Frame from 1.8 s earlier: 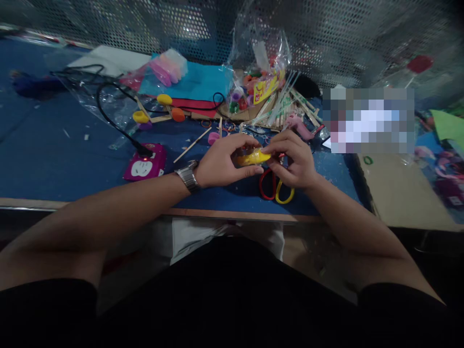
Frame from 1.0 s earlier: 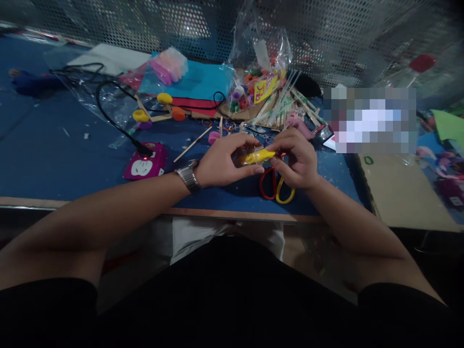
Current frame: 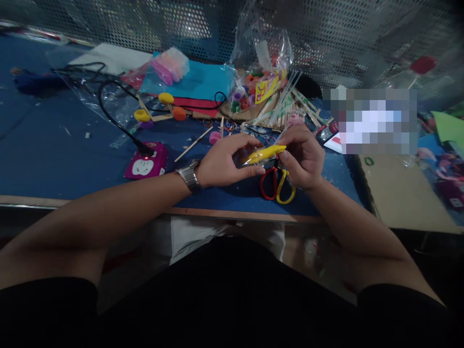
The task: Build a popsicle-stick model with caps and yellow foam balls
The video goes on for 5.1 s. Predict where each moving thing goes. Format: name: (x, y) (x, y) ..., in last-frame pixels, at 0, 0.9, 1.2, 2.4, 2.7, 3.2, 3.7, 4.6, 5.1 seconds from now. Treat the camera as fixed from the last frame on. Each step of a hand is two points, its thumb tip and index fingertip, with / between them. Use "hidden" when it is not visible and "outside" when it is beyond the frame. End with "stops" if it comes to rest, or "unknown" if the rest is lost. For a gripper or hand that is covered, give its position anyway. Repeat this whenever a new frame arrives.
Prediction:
yellow foam clay lump: (267, 153) (282, 141) (275, 144) (246, 134) (240, 127) (252, 143) (294, 161) (270, 145) (257, 147)
small clear plastic wrapper: (250, 159) (251, 170) (250, 172) (242, 171) (247, 165) (268, 141) (268, 141) hidden hidden
left hand: (270, 175)/(263, 150) (261, 190)/(260, 161) (265, 165)/(254, 162) (261, 148)/(254, 141) (251, 132)/(252, 125) (263, 152)/(262, 148) (262, 170)/(278, 174) (249, 128)/(271, 152) (210, 90)/(276, 128)
right hand: (280, 158)/(276, 145) (294, 134)/(289, 126) (286, 141)/(279, 130) (248, 187)/(247, 167) (253, 180)/(246, 159) (257, 171)/(275, 109) (278, 157)/(268, 158) (258, 155)/(257, 134) (214, 210)/(202, 149)

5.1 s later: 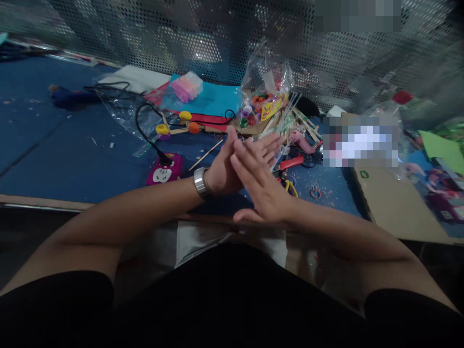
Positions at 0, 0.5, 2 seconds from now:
yellow foam clay lump: (266, 160) (254, 162) (275, 170)
left hand: (233, 116)/(283, 146) (274, 160)/(271, 161) (271, 174)/(282, 171)

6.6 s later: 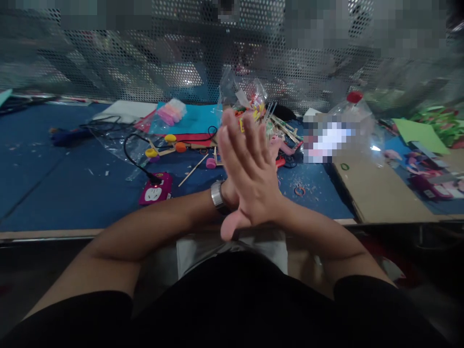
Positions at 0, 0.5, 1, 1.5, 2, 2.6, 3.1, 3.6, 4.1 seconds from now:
yellow foam clay lump: hidden hidden (247, 178) (256, 172) (283, 139) (270, 147) (270, 148) (272, 144) (269, 147)
left hand: (221, 132)/(219, 128) (210, 168)/(204, 140) (220, 152)/(252, 140) (218, 132)/(256, 136) (201, 128)/(245, 129) (220, 138)/(252, 144) (228, 138)/(253, 146) (214, 136)/(250, 146) (222, 143)/(253, 156)
right hand: (221, 221)/(215, 135) (208, 223)/(192, 147) (214, 200)/(196, 137) (251, 188)/(233, 159) (293, 143)/(270, 130) (271, 155)/(269, 134) (270, 157)/(270, 136) (271, 154)/(275, 133) (268, 156)/(271, 138)

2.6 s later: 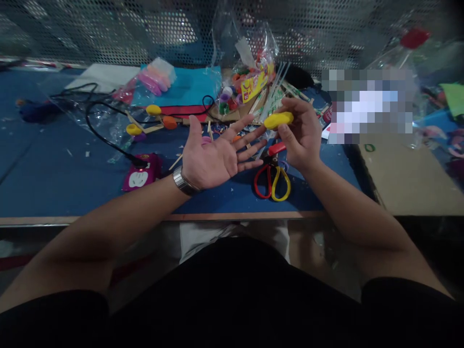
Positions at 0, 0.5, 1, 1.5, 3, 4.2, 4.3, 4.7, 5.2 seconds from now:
yellow foam clay lump: (278, 120) (278, 121) (281, 116) (277, 120) (247, 140) (248, 142) (248, 142) (253, 144) (256, 148)
left hand: (210, 104)/(255, 116) (220, 104)/(256, 118) (202, 102)/(252, 118) (211, 112)/(256, 132) (250, 143)/(245, 135) (252, 147)/(246, 140) (252, 147)/(247, 139) (256, 153)/(252, 137) (255, 153)/(254, 143)
right hand: (280, 130)/(278, 101) (279, 133)/(280, 104) (280, 129)/(286, 101) (275, 132)/(280, 108) (302, 125)/(267, 111) (268, 142)/(269, 119) (268, 144)/(268, 119) (265, 147)/(255, 132) (249, 162)/(245, 141)

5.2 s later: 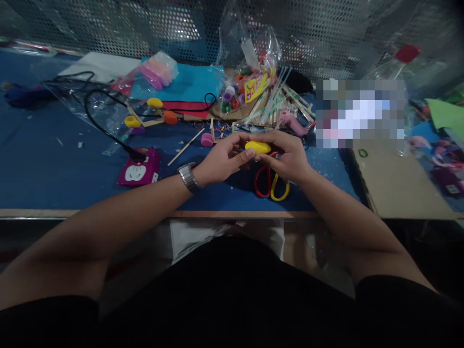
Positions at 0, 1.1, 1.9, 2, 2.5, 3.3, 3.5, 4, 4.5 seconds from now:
yellow foam clay lump: (258, 147) (257, 140) (256, 137) (253, 143) (258, 140) (257, 148) (255, 142) (256, 143) (261, 143)
left hand: (258, 151)/(256, 143) (259, 149)/(255, 136) (258, 150)/(253, 126) (260, 153)/(255, 132) (260, 156)/(253, 125) (259, 155)/(253, 138) (255, 145)/(248, 139) (256, 149)/(247, 141) (261, 153)/(251, 145)
right hand: (251, 160)/(247, 140) (257, 148)/(254, 136) (256, 148)/(251, 134) (254, 153)/(250, 137) (256, 146)/(254, 138) (259, 145)/(253, 139) (266, 134)/(262, 128) (259, 162)/(263, 144) (256, 146)/(257, 142)

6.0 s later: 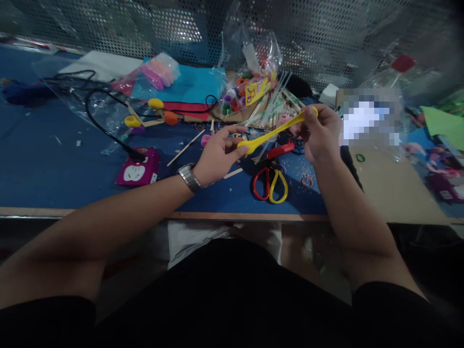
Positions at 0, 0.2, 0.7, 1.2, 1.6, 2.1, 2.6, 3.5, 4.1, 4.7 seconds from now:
yellow foam clay lump: (278, 130) (267, 140) (259, 148) (261, 148) (273, 143) (254, 156) (296, 121) (287, 149) (288, 144) (273, 142)
small yellow foam clay piece: hidden hidden hidden hidden hidden hidden (240, 145) (238, 150) (237, 154) (243, 151)
left hand: (252, 149)/(247, 133) (251, 146)/(249, 130) (262, 168)/(256, 136) (257, 161)/(257, 141) (256, 156)/(259, 149) (262, 161)/(257, 152) (251, 149)/(247, 142) (257, 147)/(257, 153) (264, 158)/(259, 160) (262, 161)/(257, 151)
right hand: (301, 108)/(294, 111) (280, 137)/(269, 115) (254, 152)/(255, 143) (260, 142)/(261, 143) (284, 126)/(270, 124) (255, 156)/(256, 165) (291, 112)/(286, 112) (285, 116)/(266, 142) (284, 118)/(273, 136) (270, 133)/(268, 130)

